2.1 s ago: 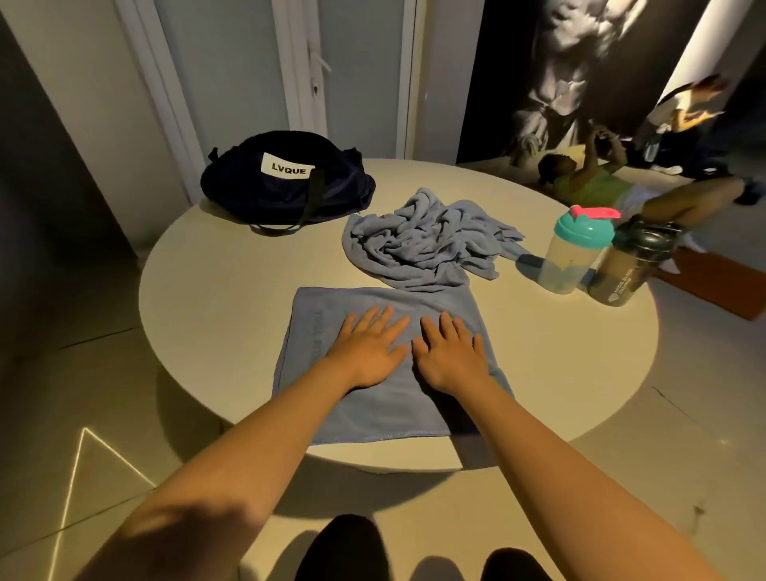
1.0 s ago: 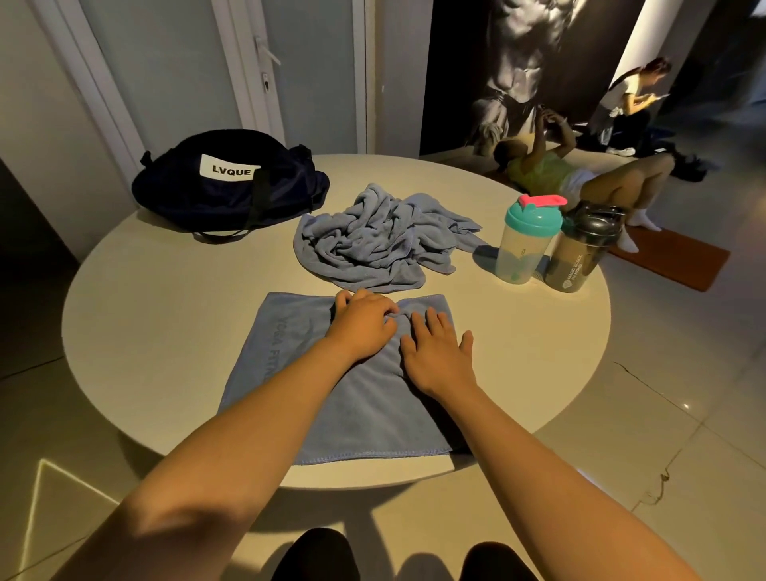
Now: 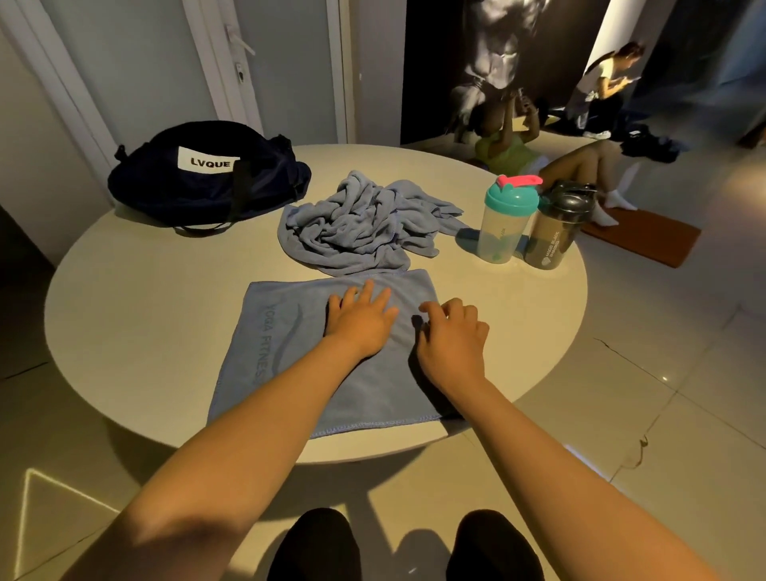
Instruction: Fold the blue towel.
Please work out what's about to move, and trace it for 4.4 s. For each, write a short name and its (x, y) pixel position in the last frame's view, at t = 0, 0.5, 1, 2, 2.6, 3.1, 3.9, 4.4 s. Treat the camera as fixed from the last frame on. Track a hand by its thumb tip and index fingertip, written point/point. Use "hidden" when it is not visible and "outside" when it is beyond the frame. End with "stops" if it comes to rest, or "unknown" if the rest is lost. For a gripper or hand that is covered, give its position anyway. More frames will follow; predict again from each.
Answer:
blue towel: (335, 355) (342, 365) (385, 375) (348, 371) (369, 351) (368, 363) stops
left hand: (392, 307)/(386, 288) (434, 347)/(422, 310) (463, 348)/(458, 330) (321, 360)/(319, 319) (344, 363)/(338, 327) (323, 393)/(343, 360) (340, 414)/(365, 387) (339, 371)/(350, 362)
right hand: (426, 326)/(427, 311) (454, 362)/(462, 339) (518, 368)/(497, 355) (378, 356)/(363, 320) (385, 377)/(380, 357) (411, 397)/(394, 386) (394, 435)/(378, 409) (412, 346)/(398, 345)

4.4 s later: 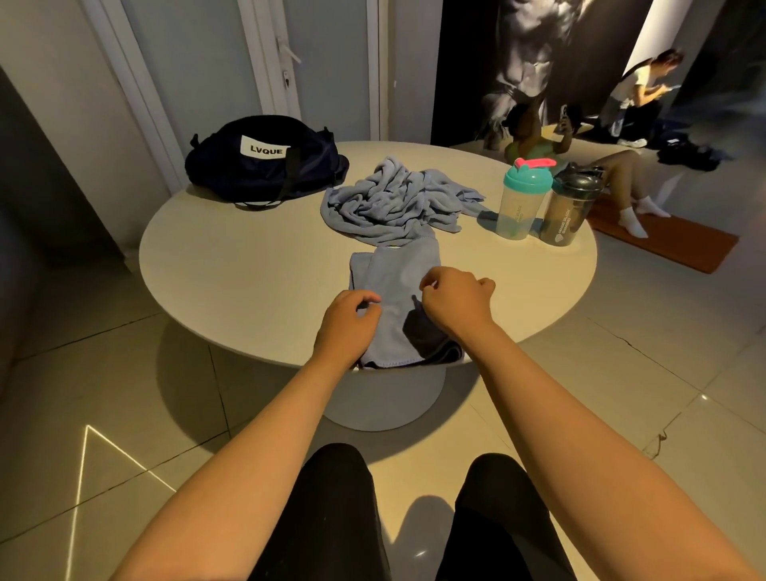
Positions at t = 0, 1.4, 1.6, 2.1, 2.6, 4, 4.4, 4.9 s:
blue towel: (400, 302) (392, 308) (394, 308) (399, 312) (400, 312) (404, 309) (399, 287) (397, 283)
left hand: (373, 305)/(382, 299) (382, 289)/(382, 272) (365, 279)/(375, 272) (363, 326)/(386, 323) (385, 353)/(397, 340) (374, 323)/(378, 308) (379, 278)/(366, 247) (374, 273)/(382, 261)
right hand: (434, 286)/(423, 288) (406, 300)/(412, 293) (429, 308)/(434, 283) (438, 348)/(437, 327) (443, 375)/(421, 344) (437, 314)/(441, 296) (443, 273)/(441, 268) (429, 267)/(433, 268)

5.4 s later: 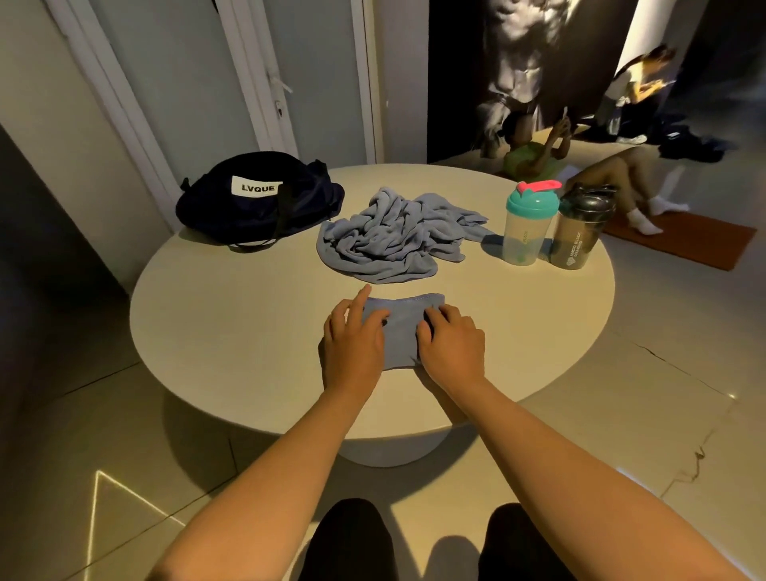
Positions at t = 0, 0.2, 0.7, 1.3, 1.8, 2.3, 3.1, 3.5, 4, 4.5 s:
blue towel: (400, 331) (396, 322) (401, 330) (341, 321) (280, 294) (259, 284) (263, 290) stops
blue towel: (384, 235) (384, 235) (384, 235) (384, 235) (384, 235) (384, 235) (381, 242) (391, 260) (404, 264) (413, 262)
left hand: (378, 328)/(385, 316) (400, 341)/(398, 328) (381, 351)/(390, 332) (333, 331)/(336, 322) (277, 328)/(288, 304) (272, 312)/(271, 292) (348, 296)/(342, 274) (401, 311)/(400, 313) (393, 276)/(397, 261) (398, 264)/(391, 262)
right hand: (428, 320)/(430, 317) (424, 328)/(421, 325) (430, 342)/(427, 342) (374, 332)/(373, 347) (319, 320)/(310, 307) (304, 310)/(288, 291) (376, 292)/(373, 289) (425, 296)/(425, 295) (411, 311)/(407, 285) (428, 300)/(419, 267)

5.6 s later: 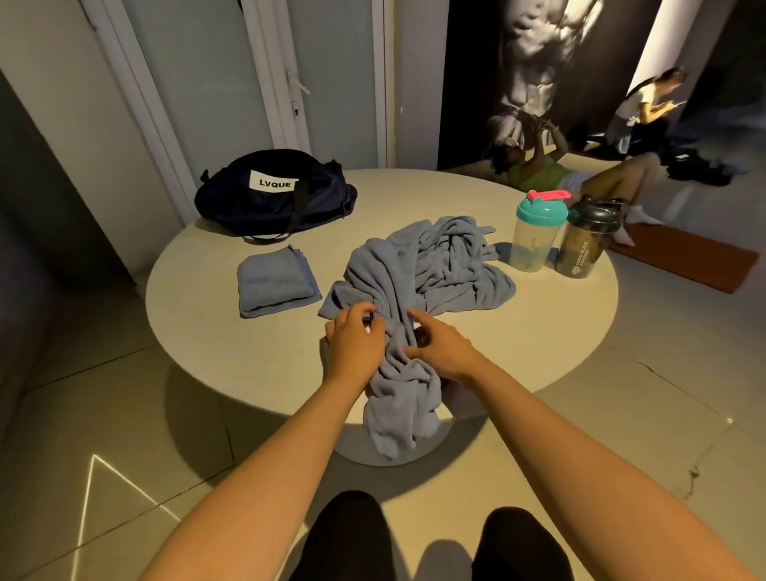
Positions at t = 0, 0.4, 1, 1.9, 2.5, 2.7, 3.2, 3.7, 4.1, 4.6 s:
blue towel: (395, 335) (406, 356) (415, 304) (414, 326) (426, 355) (428, 363) (428, 314) (448, 340) (443, 354) (444, 364)
crumpled blue towel: (457, 266) (457, 266) (457, 266) (457, 266) (457, 266) (457, 266) (425, 237) (425, 245) stops
left hand: (374, 316)/(376, 310) (387, 315)/(368, 297) (393, 290)/(373, 268) (386, 330)/(386, 313) (421, 337)/(426, 336) (400, 312)/(402, 295) (404, 279)/(391, 261) (365, 307)/(360, 313) (361, 353)/(340, 328) (356, 356)/(355, 337)
right hand: (401, 347)/(406, 312) (445, 379)/(418, 401) (405, 297)/(406, 272) (460, 326)/(434, 328) (430, 319)/(420, 313) (419, 327)/(405, 321) (419, 274)/(419, 255) (460, 292)/(461, 289) (426, 342)/(416, 334) (388, 342)/(396, 365)

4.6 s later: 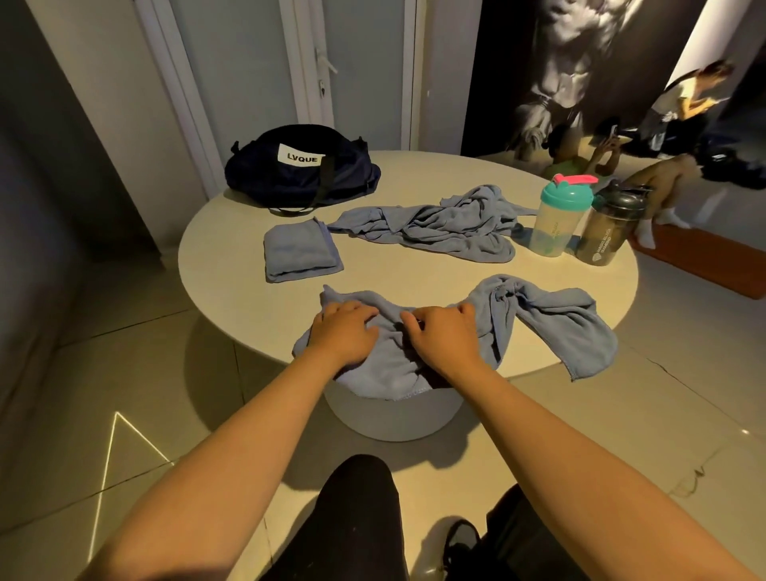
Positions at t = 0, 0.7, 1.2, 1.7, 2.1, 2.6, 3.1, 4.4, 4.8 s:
blue towel: (461, 333) (449, 325) (463, 308) (461, 312) (451, 319) (457, 319) (473, 309) (462, 307) (450, 316)
left hand: (376, 323)/(375, 307) (358, 320)/(342, 294) (398, 336)/(388, 305) (367, 304)/(363, 324) (339, 290)/(327, 332) (369, 327)/(371, 305) (335, 314)/(340, 297) (357, 299)/(362, 281) (292, 314)/(304, 307)
right hand: (408, 311)/(413, 334) (408, 286)/(404, 270) (414, 306)/(416, 293) (407, 322)/(398, 310) (381, 340)/(388, 322) (374, 322)/(378, 307) (387, 326)/(398, 314) (369, 294)/(382, 274) (353, 325)/(356, 313)

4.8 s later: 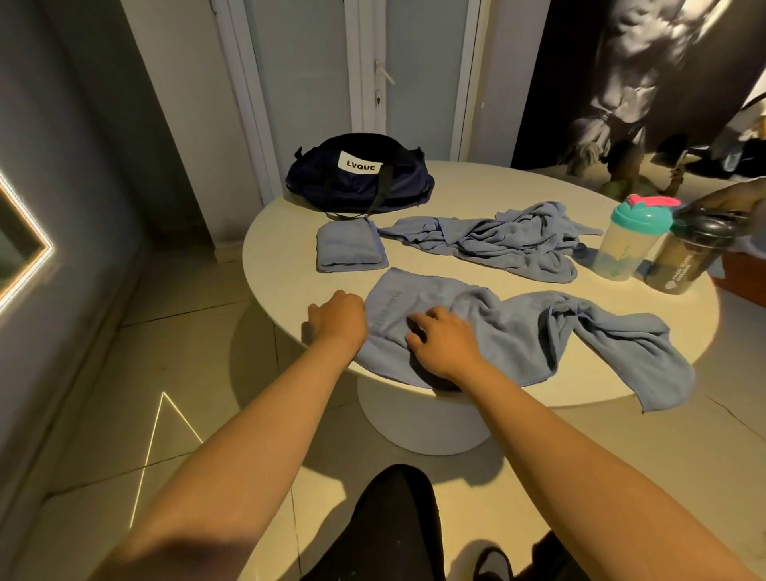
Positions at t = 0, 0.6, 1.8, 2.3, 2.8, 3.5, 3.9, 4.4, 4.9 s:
blue towel: (509, 333) (483, 328) (465, 332) (464, 330) (466, 334) (447, 334) (447, 325) (445, 328) (442, 333)
left hand: (349, 317)/(359, 311) (369, 310)/(365, 294) (451, 298)/(453, 295) (445, 324)/(443, 298) (455, 322)/(439, 294) (547, 324)/(559, 316) (537, 289)/(551, 287) (576, 341)/(581, 317) (592, 345)/(577, 316)
right hand: (409, 333)/(410, 321) (443, 332)/(453, 318) (497, 309)/(490, 308) (484, 343)/(507, 301) (481, 373)/(489, 324) (569, 339)/(583, 327) (576, 320)/(594, 305) (605, 340)/(612, 335) (625, 348)/(616, 340)

